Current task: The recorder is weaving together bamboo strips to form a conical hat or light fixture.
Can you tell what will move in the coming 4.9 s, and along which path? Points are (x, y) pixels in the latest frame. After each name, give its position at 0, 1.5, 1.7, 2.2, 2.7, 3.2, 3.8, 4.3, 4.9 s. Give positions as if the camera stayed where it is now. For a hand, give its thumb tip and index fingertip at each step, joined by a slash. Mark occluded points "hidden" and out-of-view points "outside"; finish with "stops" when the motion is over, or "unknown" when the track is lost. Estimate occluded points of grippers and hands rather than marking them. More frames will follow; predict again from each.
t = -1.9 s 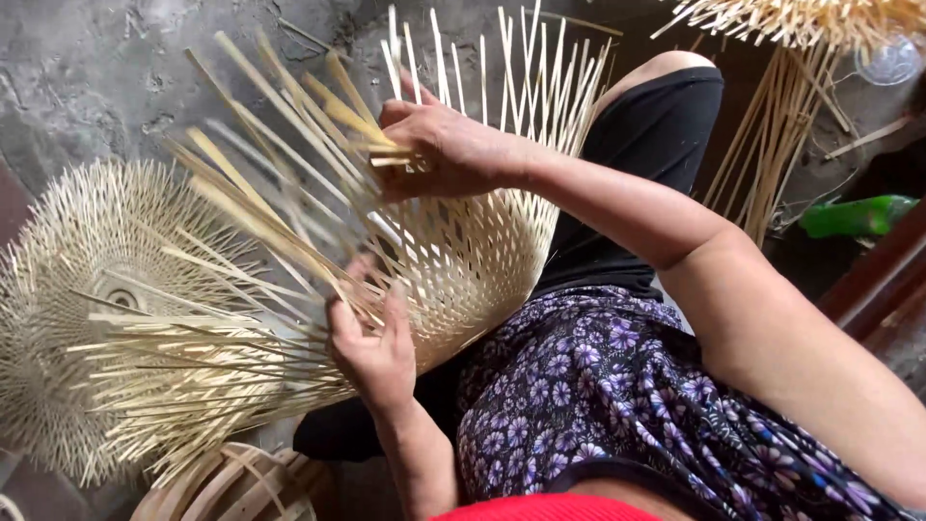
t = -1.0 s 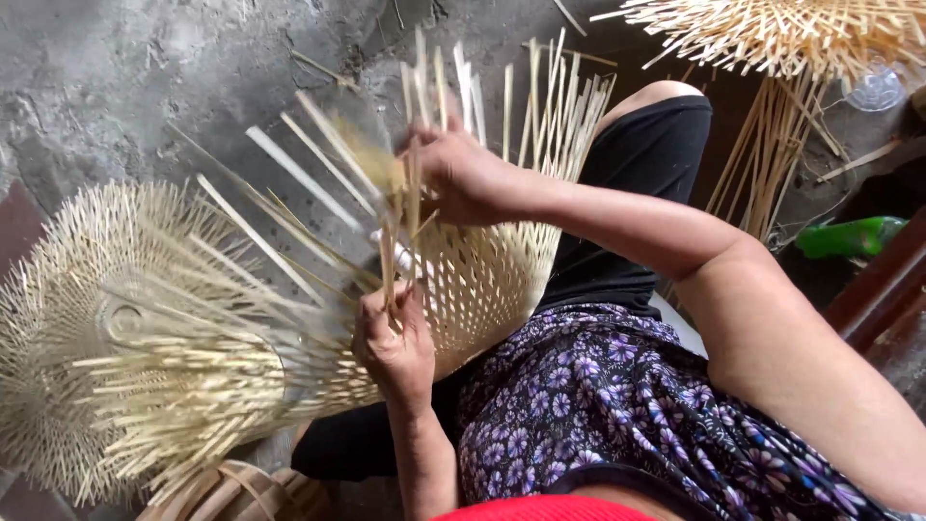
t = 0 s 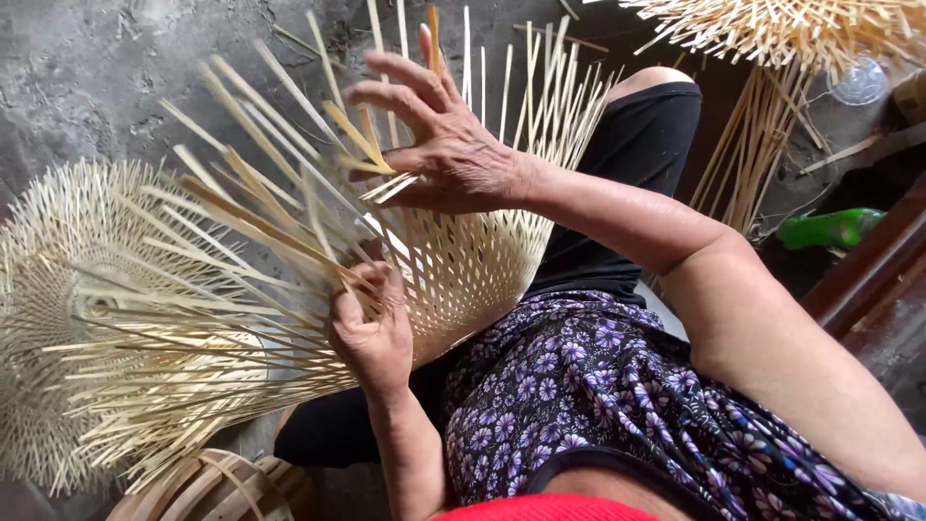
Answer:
right hand: (378, 215)/(375, 181) (361, 216)/(362, 181) (381, 187)/(370, 172) (372, 203)/(358, 162) (360, 192)/(358, 177) (359, 188)/(357, 152) (363, 187)/(335, 106) (366, 165)/(364, 138) (380, 187)/(377, 169)

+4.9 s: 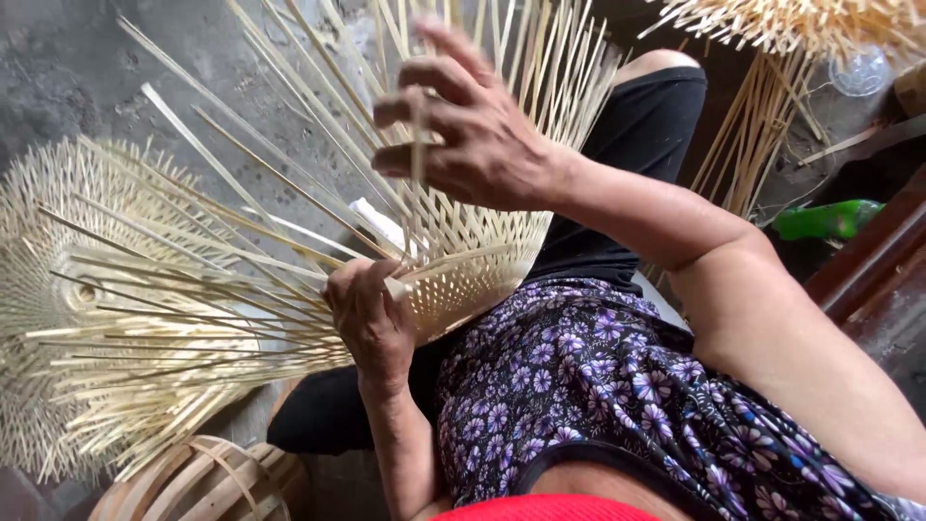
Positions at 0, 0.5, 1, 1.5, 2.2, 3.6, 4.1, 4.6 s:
partly woven bamboo cone: (441, 249) (440, 258) (432, 262) (433, 256) (442, 250) (434, 277) (432, 276) (427, 264)
left hand: (394, 273)/(389, 262) (400, 270)/(401, 263) (387, 265)/(367, 259) (389, 262)/(363, 257) (391, 251)/(373, 242) (413, 272)/(416, 270) (425, 259)/(423, 263) (413, 261)/(421, 256)
right hand: (380, 169)/(378, 150) (375, 234)/(385, 207) (402, 247)/(397, 236) (373, 190)/(344, 97) (370, 160)/(381, 140) (388, 210)/(390, 164) (396, 247)/(388, 216) (376, 235)/(397, 209)

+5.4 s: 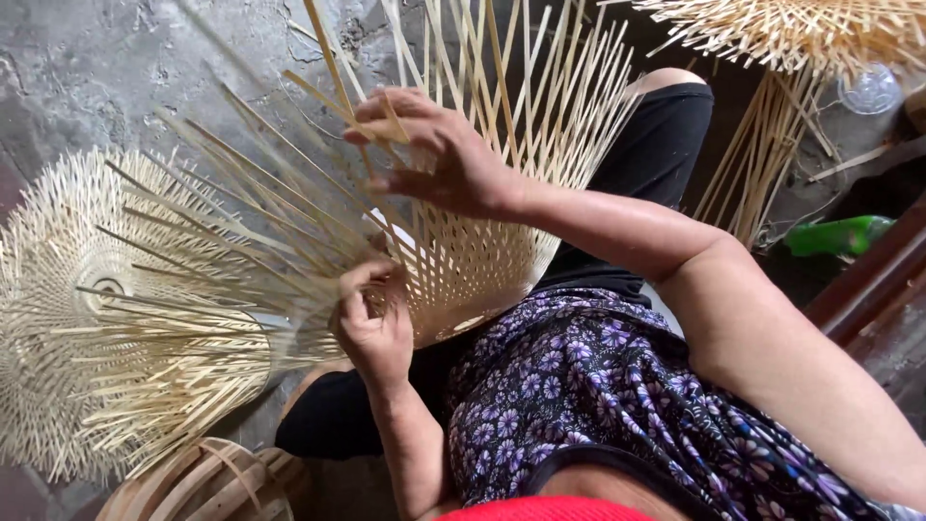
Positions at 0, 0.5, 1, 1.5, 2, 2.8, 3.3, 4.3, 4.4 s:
left hand: (401, 270)/(385, 271) (401, 263)/(390, 261) (406, 272)/(408, 271) (401, 271)/(404, 269) (401, 259)/(383, 263) (365, 272)/(340, 259) (371, 270)/(342, 247) (404, 271)/(409, 267) (404, 272)/(405, 269)
right hand: (371, 199)/(346, 140) (390, 172)/(421, 133) (384, 222)/(404, 192) (382, 255)/(369, 227) (407, 236)/(389, 220) (384, 188)/(394, 172) (375, 188)/(383, 175) (388, 217)/(395, 193) (391, 227)/(389, 197)

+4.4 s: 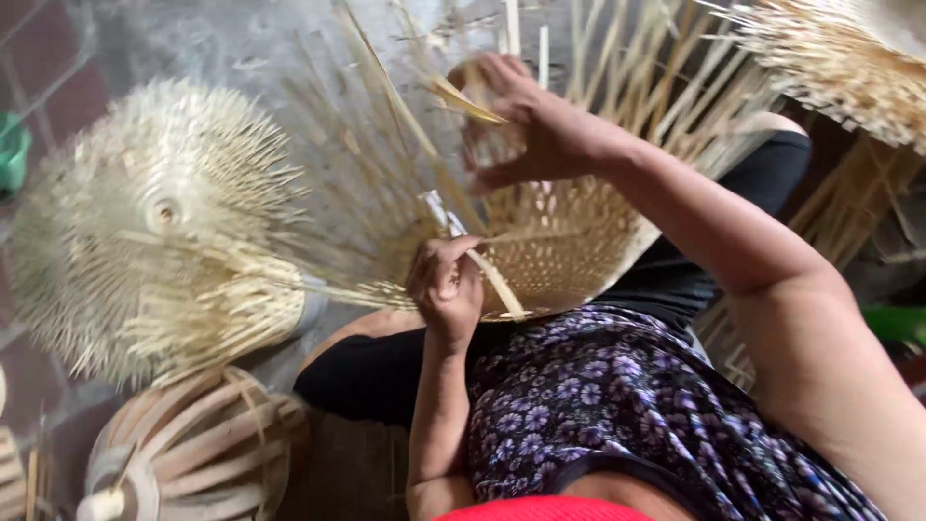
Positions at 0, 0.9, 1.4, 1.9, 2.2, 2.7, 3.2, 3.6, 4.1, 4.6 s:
partly woven bamboo cone: (521, 234) (520, 241) (528, 242) (515, 256) (514, 252) (524, 255) (520, 248) (523, 245) (524, 241) (509, 256)
left hand: (468, 246)/(473, 242) (478, 237)/(474, 231) (470, 234)/(463, 229) (483, 244)/(465, 226) (484, 245)/(445, 222) (473, 249)/(460, 243) (458, 242)/(453, 244) (472, 233)/(458, 233) (464, 229)/(459, 225) (464, 213)/(455, 216)
right hand: (472, 197)/(476, 168) (458, 215)/(469, 194) (451, 188)/(463, 180) (490, 199)/(486, 178) (470, 211)/(467, 194) (477, 210)/(479, 190) (458, 202)/(488, 180) (486, 206)/(457, 155) (465, 143)/(493, 135) (449, 177)/(439, 153)

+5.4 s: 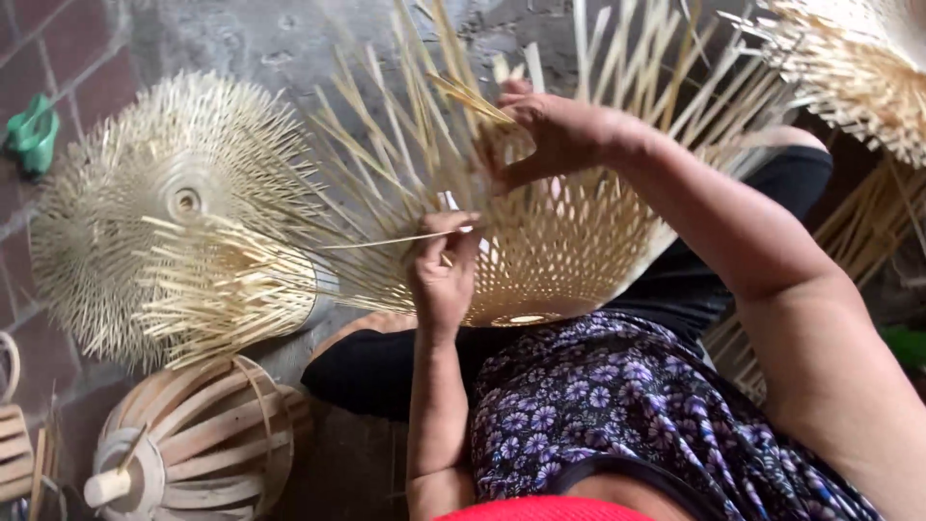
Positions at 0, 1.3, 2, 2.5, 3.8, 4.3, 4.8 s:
left hand: (477, 229)/(473, 219) (487, 220)/(474, 224) (478, 222)/(471, 228) (470, 209)/(464, 198) (496, 240)/(477, 214) (490, 235)/(474, 240) (476, 240)/(458, 239)
right hand: (499, 191)/(490, 118) (472, 164)/(508, 132) (467, 187)/(485, 159) (464, 186)/(487, 161) (482, 154)/(480, 133) (490, 159)/(490, 135) (479, 171)/(479, 140)

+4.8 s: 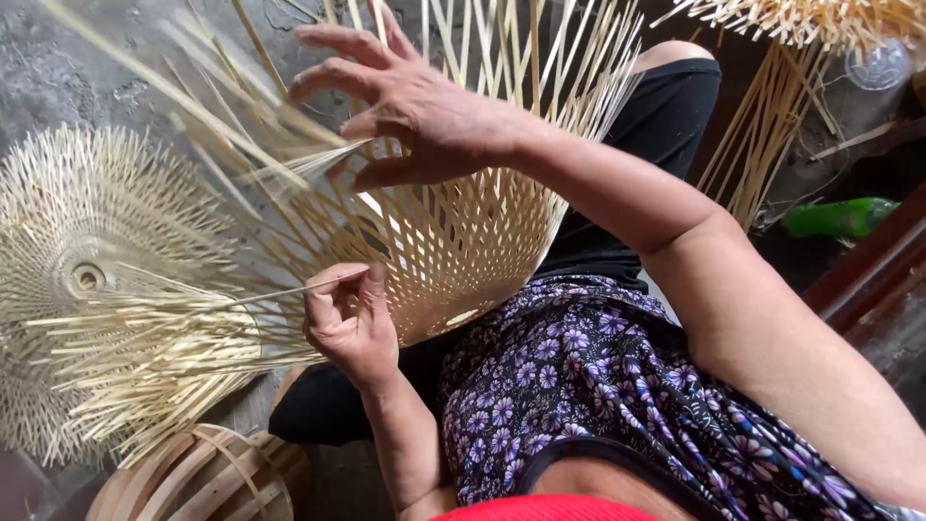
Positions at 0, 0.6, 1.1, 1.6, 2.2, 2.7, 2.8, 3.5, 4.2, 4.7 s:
left hand: (377, 267)/(357, 271) (355, 246)/(342, 232) (382, 264)/(369, 263) (383, 264)/(375, 269) (371, 257)/(366, 256) (351, 246)/(299, 203) (349, 240)/(289, 208) (354, 263)/(345, 257) (378, 256)/(363, 254) (379, 253)/(364, 259)
right hand: (353, 199)/(345, 165) (359, 245)/(363, 205) (336, 214)/(350, 206) (347, 250)/(339, 211) (381, 249)/(363, 220) (368, 226)/(360, 194) (370, 227)/(360, 195) (365, 225)/(361, 196) (339, 171)/(374, 132) (361, 215)/(370, 177)

